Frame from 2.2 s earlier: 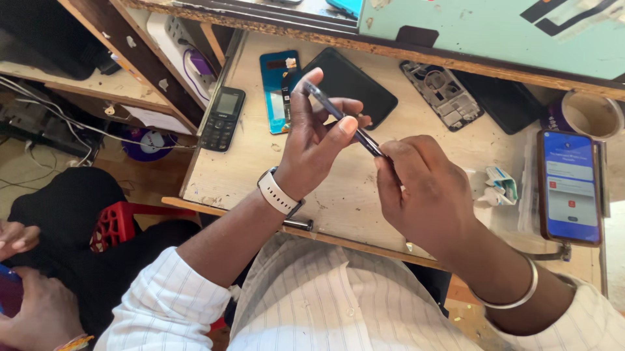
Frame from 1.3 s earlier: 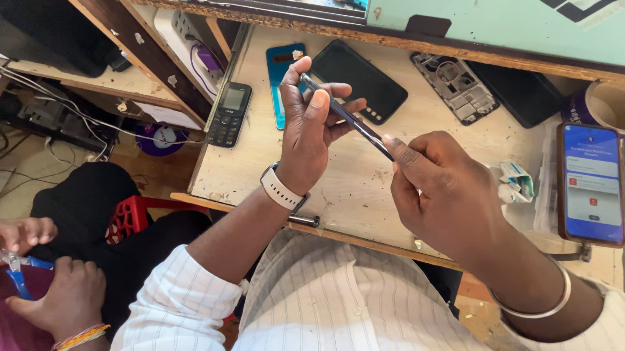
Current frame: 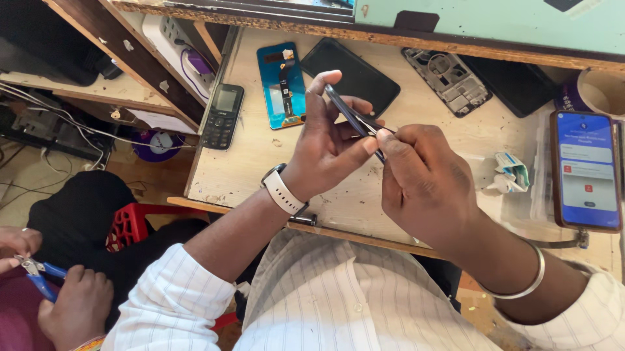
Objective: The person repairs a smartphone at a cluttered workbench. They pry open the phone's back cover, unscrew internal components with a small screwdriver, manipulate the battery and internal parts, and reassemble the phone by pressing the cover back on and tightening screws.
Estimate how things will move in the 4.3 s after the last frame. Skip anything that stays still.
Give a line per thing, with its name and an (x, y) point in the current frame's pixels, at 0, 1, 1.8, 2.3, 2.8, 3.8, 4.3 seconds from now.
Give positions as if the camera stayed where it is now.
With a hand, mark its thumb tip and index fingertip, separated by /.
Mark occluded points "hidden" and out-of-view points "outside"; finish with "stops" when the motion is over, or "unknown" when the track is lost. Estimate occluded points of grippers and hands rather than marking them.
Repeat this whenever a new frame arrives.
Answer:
dark blue smartphone body: (355, 123) (410, 113) (418, 96) (426, 77) (436, 71) (411, 52) (371, 48)
black phone back cover with camera slot: (362, 120) (414, 106) (436, 99) (434, 57) (469, 40) (499, 30) (479, 46)
thin flat metal pry tool: (371, 129) (419, 73) (472, 10) (430, 30) outside outside outside
left hand: (371, 143)/(338, 74) (413, 119)/(392, 43) (423, 101)/(395, 29) (433, 76)/(407, 6) (446, 60)/(433, 1) (403, 26)/outside (350, 15)/outside
right hand: (389, 157)/(381, 133) (439, 99)/(435, 81) (419, 75)/(432, 37) (434, 37)/(413, 4) outside outside outside

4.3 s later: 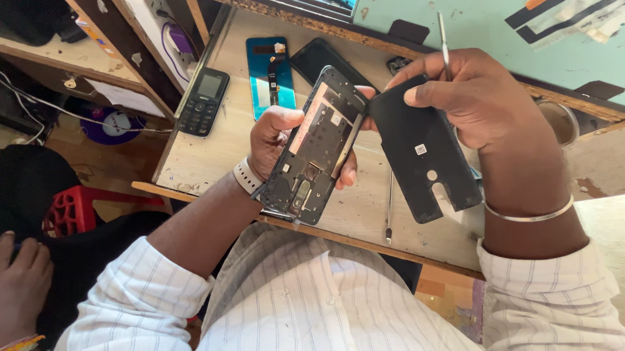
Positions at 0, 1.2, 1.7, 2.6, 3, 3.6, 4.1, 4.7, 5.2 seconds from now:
dark blue smartphone body: (314, 146) (335, 116) (327, 110) (298, 128) (255, 107) (248, 107) (274, 140) (283, 81) (269, 66)
black phone back cover with camera slot: (424, 148) (373, 117) (374, 117) (355, 147) (355, 148) (308, 161) stops
thin flat metal pry tool: (446, 62) (409, 44) (404, 33) (390, 55) (399, 43) (373, 90) (379, 114) (364, 119) (373, 110)
left hand: (292, 115)/(367, 99) (359, 128)/(370, 53) (349, 127)/(362, 50) (312, 139)/(333, 69) (253, 76)/(248, 16) (223, 50)/(282, 50) (277, 87)/(320, 113) (171, 33)/(286, 70) (277, 100)/(287, 97)
right hand: (415, 100)/(396, 90) (374, 76)/(360, 72) (364, 67)/(361, 65) (348, 89)/(344, 90) (363, 83)/(360, 83) (347, 116)/(356, 109) (340, 122)/(336, 121) (336, 103)/(330, 102) (349, 83)/(344, 88)

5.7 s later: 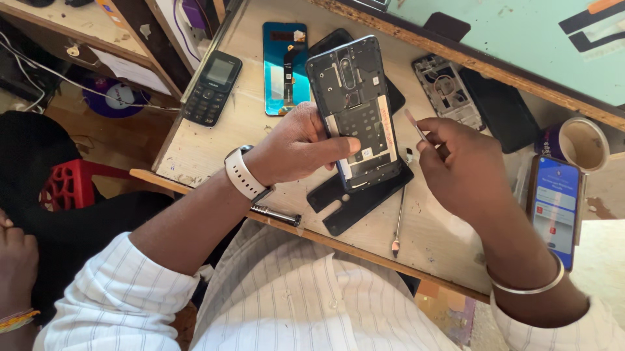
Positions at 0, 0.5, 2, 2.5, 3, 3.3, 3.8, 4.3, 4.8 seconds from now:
dark blue smartphone body: (353, 115) (371, 119) (303, 80) (303, 62) (359, 109) (353, 120) (348, 129) (344, 148) (328, 143)
thin flat metal pry tool: (420, 132) (440, 134) (422, 121) stops
small silver screwdriver: (275, 214) (275, 214) (272, 201) (320, 187) (397, 129) (395, 134) (389, 139) (391, 150) (369, 145)
left hand: (353, 145)/(361, 146) (367, 153)/(375, 148) (261, 37)/(318, 55) (249, 13)/(336, 32) (338, 56)/(391, 103) (332, 67)/(390, 102) (334, 79)/(377, 118) (342, 103)/(368, 165) (339, 114)/(355, 120)
right hand: (423, 149)/(422, 127) (445, 145)/(441, 130) (272, 225)/(272, 195) (338, 195)/(325, 184) (439, 123)/(452, 115) (428, 126)/(440, 121) (415, 131)/(426, 124) (399, 162)/(423, 130) (382, 147)/(392, 133)

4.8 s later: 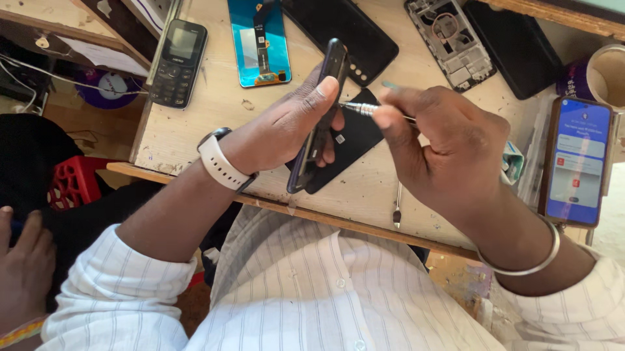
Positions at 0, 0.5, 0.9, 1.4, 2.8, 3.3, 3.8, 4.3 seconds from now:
dark blue smartphone body: (318, 117) (311, 125) (324, 126) (313, 123) (308, 145) (306, 141) (305, 132) (301, 145)
small silver screwdriver: (369, 110) (371, 123) (379, 123) (389, 133) (394, 117) (398, 114) (406, 124) (410, 106)
left hand: (324, 83)/(347, 87) (294, 66)/(342, 142) (311, 70)/(355, 146) (305, 58)/(366, 111) (310, 91)/(363, 93) (308, 86)/(361, 89) (301, 77)/(356, 94) (305, 88)/(360, 105)
right hand: (375, 116)/(385, 99) (375, 143)/(386, 102) (398, 133)/(400, 129) (408, 139)/(408, 135) (399, 126)/(419, 104) (405, 122)/(419, 87) (416, 128)/(414, 124) (416, 105)/(437, 103)

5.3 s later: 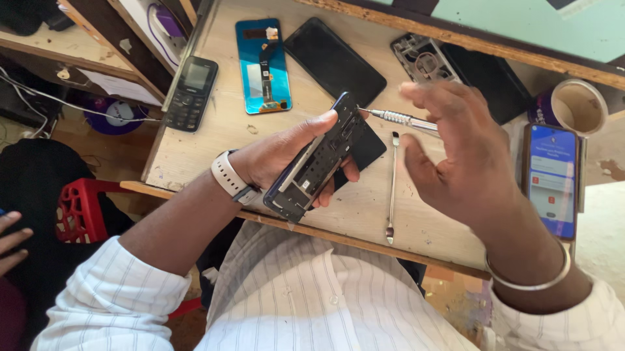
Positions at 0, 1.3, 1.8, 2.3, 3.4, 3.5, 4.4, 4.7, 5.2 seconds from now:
left hand: (327, 111)/(365, 115) (316, 101)/(361, 102) (322, 108)/(359, 111) (328, 110)/(361, 123) (323, 111)/(362, 109) (325, 111)/(365, 124) (330, 118)/(364, 117) (329, 116)/(365, 113) (325, 115)/(360, 111)
right hand: (397, 138)/(416, 94) (414, 115)/(428, 113) (406, 128)/(410, 118) (404, 129)/(408, 104) (402, 125)/(417, 116) (401, 121)/(415, 113) (398, 139)/(399, 107) (405, 135)/(407, 108) (401, 135)/(409, 120)

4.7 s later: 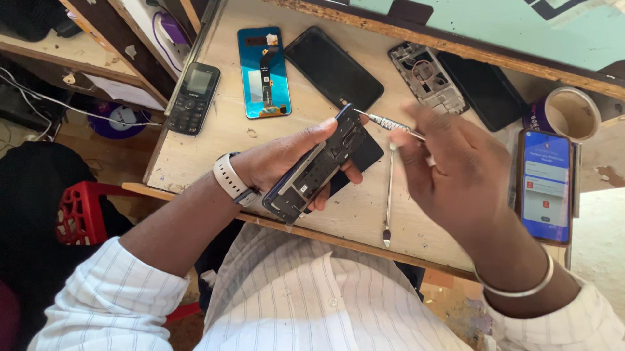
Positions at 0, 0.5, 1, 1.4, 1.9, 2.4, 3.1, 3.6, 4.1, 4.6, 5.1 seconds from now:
dark blue smartphone body: (314, 164) (314, 165) (310, 156) (310, 158) (313, 161) (312, 163) (308, 157) (307, 153) (307, 151) (300, 140) (323, 148)
small silver screwdriver: (392, 125) (392, 123) (367, 141) (358, 145) (354, 150) (355, 152) (349, 147) (351, 145) (349, 140) (395, 135) (440, 99)
left hand: (328, 117)/(363, 115) (324, 116)/(359, 113) (309, 98)/(358, 110) (308, 104)/(355, 117) (315, 109)/(357, 146) (316, 112)/(359, 128) (306, 106)/(348, 114) (307, 104)/(348, 146) (305, 100)/(350, 136) (284, 84)/(348, 113) (344, 157)/(342, 100)
right hand: (401, 134)/(403, 108) (398, 134)/(405, 119) (374, 149)/(387, 139) (363, 152)/(375, 145) (368, 160)/(366, 159) (355, 163)/(361, 142) (357, 156)/(361, 125) (364, 156)/(358, 130) (363, 151)/(361, 151) (402, 134)/(421, 134) (451, 107)/(460, 95)

